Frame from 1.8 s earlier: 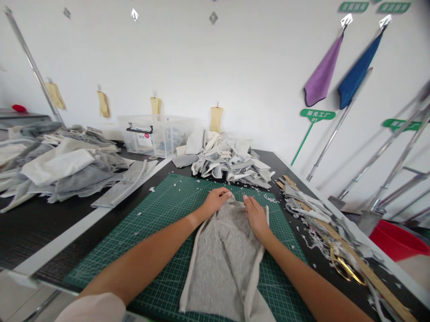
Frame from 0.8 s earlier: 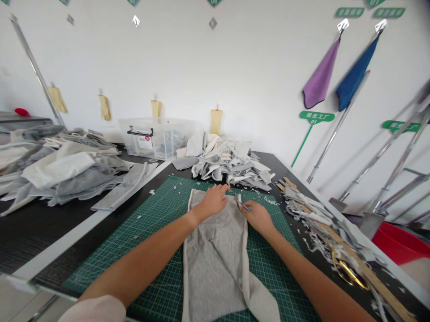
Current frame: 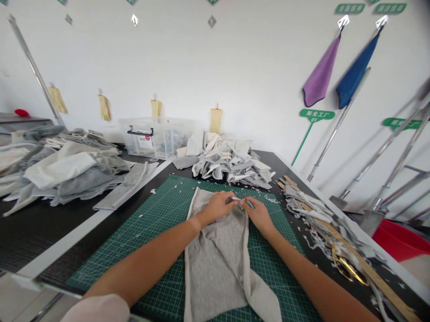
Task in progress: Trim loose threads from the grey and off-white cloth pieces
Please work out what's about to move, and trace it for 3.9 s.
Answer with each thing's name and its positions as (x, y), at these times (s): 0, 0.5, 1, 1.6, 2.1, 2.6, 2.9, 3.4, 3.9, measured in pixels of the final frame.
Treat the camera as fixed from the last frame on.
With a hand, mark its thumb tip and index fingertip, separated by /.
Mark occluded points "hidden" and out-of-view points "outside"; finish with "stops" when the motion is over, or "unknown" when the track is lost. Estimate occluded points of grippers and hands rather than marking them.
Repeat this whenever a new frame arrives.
blue thread snips: (249, 204) (249, 205) (250, 204) (249, 204) (248, 205) (250, 204) (250, 204) (241, 200) (240, 202)

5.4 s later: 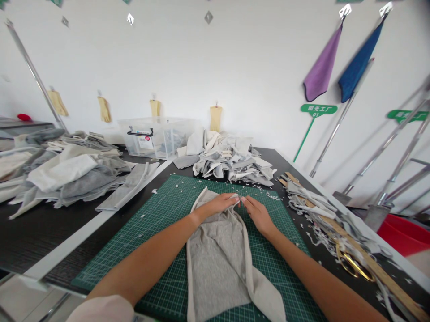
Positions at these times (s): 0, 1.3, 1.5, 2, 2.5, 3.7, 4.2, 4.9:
grey cloth piece with off-white edging: (220, 258) (219, 258) (220, 257) (220, 257) (220, 257) (219, 256) (218, 251) (215, 218)
left hand: (240, 198)/(239, 206) (240, 200)/(240, 204) (240, 200)/(239, 204) (240, 200)/(240, 205) (241, 201)/(240, 206) (241, 200)/(237, 206) (237, 190)/(236, 193) (202, 135)/(204, 141)

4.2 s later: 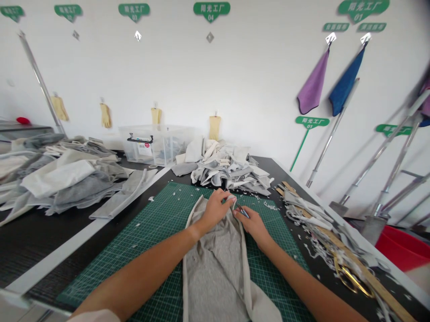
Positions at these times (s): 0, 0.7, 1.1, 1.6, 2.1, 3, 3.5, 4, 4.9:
grey cloth piece with off-white edging: (215, 264) (212, 228) (191, 188) (208, 211) (202, 236) (200, 243) stops
blue thread snips: (244, 212) (242, 214) (267, 194) (316, 171) (249, 209) (251, 210) stops
left hand: (234, 199)/(233, 202) (202, 146)/(203, 151) (156, 110)/(160, 114) (128, 123)/(136, 133) (193, 181)/(191, 182) (239, 214)/(239, 214) (241, 215)/(239, 210) (237, 212)/(238, 212) (239, 211)/(238, 215)
right hand: (236, 212)/(236, 215) (240, 216)/(237, 214) (255, 195)/(257, 198) (305, 173)/(321, 193) (242, 210)/(249, 217) unknown

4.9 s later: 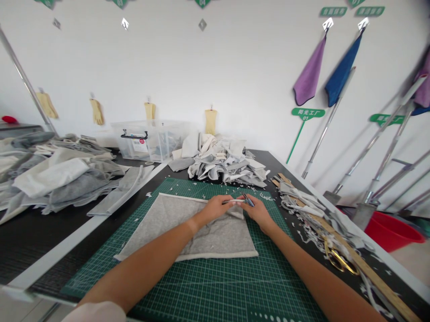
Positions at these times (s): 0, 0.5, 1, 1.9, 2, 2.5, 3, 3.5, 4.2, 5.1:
blue thread snips: (249, 200) (249, 200) (248, 201) (246, 202) (246, 202) (246, 202) (248, 200) (247, 201) (248, 202) (237, 201)
left hand: (235, 202)/(234, 206) (235, 202)/(236, 203) (232, 199)/(233, 204) (231, 198)/(235, 197) (232, 198)/(234, 197) (232, 198)/(234, 199) (233, 198)/(233, 205) (234, 200)/(234, 203) stops

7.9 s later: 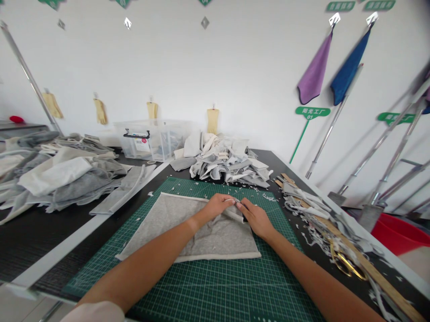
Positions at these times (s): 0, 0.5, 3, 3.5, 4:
grey cloth piece with off-white edging: (202, 233) (202, 234) (206, 183) (184, 200) (201, 229)
blue thread snips: (238, 204) (237, 204) (310, 161) (367, 160) hidden
left hand: (235, 202)/(238, 203) (235, 202)/(237, 204) (146, 92)/(156, 94) (47, 51)/(69, 52) (174, 161)/(175, 163)
right hand: (240, 205)/(243, 212) (241, 205)/(243, 212) (291, 160)/(290, 164) (320, 160)/(316, 157) (251, 185)/(256, 189)

